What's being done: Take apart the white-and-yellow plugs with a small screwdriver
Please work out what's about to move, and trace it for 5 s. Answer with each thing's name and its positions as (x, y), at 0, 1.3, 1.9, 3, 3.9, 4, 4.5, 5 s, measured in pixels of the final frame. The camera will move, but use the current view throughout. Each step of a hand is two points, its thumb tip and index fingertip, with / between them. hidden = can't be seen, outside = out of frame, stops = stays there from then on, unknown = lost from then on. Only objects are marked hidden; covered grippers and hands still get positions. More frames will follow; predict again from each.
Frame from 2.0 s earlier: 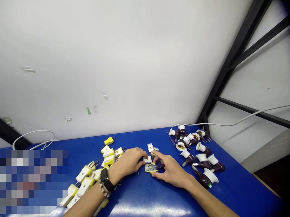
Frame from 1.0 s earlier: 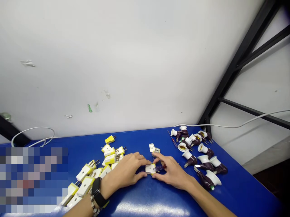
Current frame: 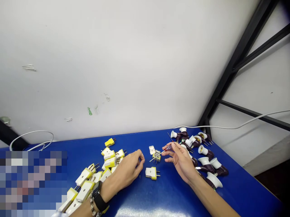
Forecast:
small purple-handled screwdriver: (163, 151) (159, 159) (154, 157) (154, 161) (155, 159) (154, 159) (154, 159) (155, 161)
left hand: (141, 160)/(142, 162) (150, 170)/(156, 167) (149, 167)/(152, 172) (152, 168)/(154, 171) (151, 171)/(154, 170) (150, 169)/(153, 170) (148, 169)/(152, 174) (148, 169)/(152, 174)
right hand: (171, 142)/(167, 146) (160, 154)/(157, 158) (149, 156)/(154, 161) (150, 160)/(150, 163) (151, 160)/(154, 160) (151, 161)/(150, 155) (153, 160)/(149, 155) (152, 162)/(149, 162)

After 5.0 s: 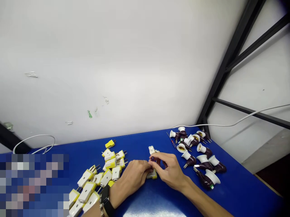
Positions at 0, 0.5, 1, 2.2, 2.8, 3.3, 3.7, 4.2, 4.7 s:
small purple-handled screwdriver: (154, 160) (169, 149) hidden (161, 158) (162, 158) (160, 160) (158, 161) stops
white-and-yellow plug: (153, 174) (151, 172) (113, 156) hidden hidden hidden hidden hidden hidden
white-and-yellow plug: (157, 152) (157, 152) (157, 155) (153, 160) (153, 160) (151, 162) (149, 163) stops
white plug cover: (151, 149) (151, 149) (151, 149) (144, 163) (142, 166) (142, 165) (140, 162) (146, 164) (147, 164)
left hand: (148, 168)/(152, 173) (149, 177)/(152, 167) (111, 159)/(114, 151) (142, 156)/(146, 158) (139, 166)/(143, 163) (141, 172)/(143, 164) (137, 166)/(140, 161) (144, 166)/(147, 164) (147, 167)/(149, 164)
right hand: (151, 160)/(148, 161) (165, 142)/(161, 140) (152, 158)/(153, 148) (156, 165)/(152, 155) (155, 167)/(152, 155) (154, 168)/(150, 157) (152, 171)/(149, 153) (150, 173)/(148, 147) (150, 172)/(148, 148)

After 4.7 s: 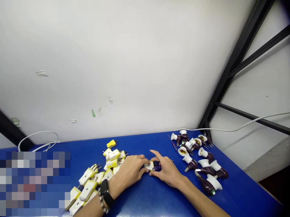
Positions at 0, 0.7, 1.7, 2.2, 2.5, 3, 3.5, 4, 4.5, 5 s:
small purple-handled screwdriver: (158, 166) (158, 166) (162, 166) (166, 154) (165, 154) (165, 155) (164, 155) (160, 153) (159, 152) (158, 152)
tiny metal screw: (141, 178) (141, 178) (141, 178) hidden hidden hidden hidden hidden (148, 156) (147, 155)
left hand: (147, 169)/(150, 166) (148, 167)/(151, 166) (138, 174)/(144, 163) (139, 172)/(141, 175) (140, 177)/(143, 181) (141, 176)/(146, 173) (138, 169)/(139, 173) (144, 159)/(148, 159) (148, 155)/(147, 157) (147, 154)/(146, 155)
right hand: (151, 174)/(149, 151) (151, 174)/(148, 153) (152, 169)/(149, 154) (163, 147)/(159, 148) (168, 143)/(162, 147) stops

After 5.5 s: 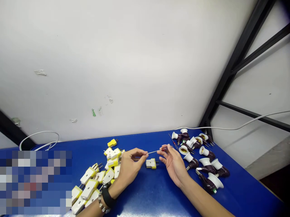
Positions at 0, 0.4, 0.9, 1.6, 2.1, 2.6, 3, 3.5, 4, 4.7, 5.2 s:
small purple-handled screwdriver: (159, 151) (164, 149) (159, 151) (153, 150) (154, 149) (153, 149) (152, 149) (155, 150) (155, 150) (156, 151) (166, 150)
white-and-yellow plug: (151, 163) (151, 163) (151, 163) (152, 164) (152, 164) (152, 165) (152, 164) (152, 165) (152, 166) (153, 165) (135, 158)
left hand: (147, 154)/(148, 155) (150, 168)/(150, 150) (148, 170)/(150, 152) (151, 158)/(155, 161) (151, 158)/(154, 162) (150, 158)/(153, 162) (150, 158)/(153, 162) (149, 159)/(153, 162) (149, 160)/(153, 164) (149, 160)/(153, 164) (134, 160)/(136, 154)
right hand: (167, 144)/(164, 146) (164, 143)/(161, 147) (156, 146)/(154, 151) (149, 149)/(147, 149) (151, 150)/(148, 146) (151, 151)/(147, 145) (151, 150)/(147, 147) (151, 151)/(150, 151) (152, 150)/(149, 146) (151, 151)/(151, 153) (161, 146)/(161, 149)

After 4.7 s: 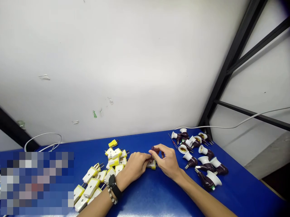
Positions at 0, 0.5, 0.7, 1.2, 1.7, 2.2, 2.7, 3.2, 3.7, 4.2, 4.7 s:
small purple-handled screwdriver: (155, 150) (165, 149) (162, 151) (167, 158) (167, 158) (161, 154) (162, 149) (154, 155) (151, 156) (151, 158) (152, 158)
white-and-yellow plug: (152, 164) (135, 158) (103, 157) hidden hidden hidden hidden hidden hidden hidden hidden
white-and-yellow plug: hidden hidden (119, 171) (119, 171) (119, 171) (120, 171) (151, 167) (151, 169) stops
left hand: (148, 159)/(153, 163) (134, 159)/(136, 153) (104, 159)/(104, 153) (143, 179)/(148, 165) (159, 185)/(159, 160) (120, 170)/(121, 164) (148, 171)/(153, 162) (149, 169)/(154, 164) (149, 162)/(154, 164) stops
right hand: (150, 150)/(151, 152) (160, 145)/(160, 148) (160, 151)/(160, 152) (144, 174)/(139, 161) (146, 180)/(138, 164) (161, 151)/(161, 154) (159, 146)/(158, 144) (152, 156)/(150, 151) (151, 154)/(147, 156) (152, 151)/(147, 151) (151, 152)/(144, 151)

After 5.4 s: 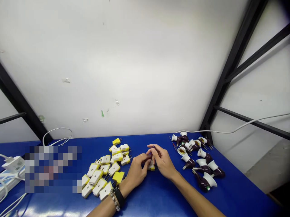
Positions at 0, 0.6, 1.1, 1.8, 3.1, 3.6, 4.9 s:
small purple-handled screwdriver: (151, 152) (152, 151) (158, 148) (169, 143) (168, 155) (171, 145) (153, 159)
white-and-yellow plug: (152, 166) (152, 167) (151, 166) hidden (163, 159) stops
tiny metal screw: hidden hidden (150, 159) hidden hidden (141, 162) hidden
left hand: (150, 160)/(153, 162) (152, 162)/(151, 161) (148, 161)/(152, 162) (157, 156)/(159, 155) (147, 159)/(151, 153) (124, 149)/(126, 144) (152, 167)/(154, 175)
right hand: (151, 148)/(146, 148) (150, 149)/(148, 150) (161, 139)/(158, 141) (165, 141)/(163, 146) (166, 164)/(164, 155) (165, 142)/(162, 142) (153, 159)/(149, 160)

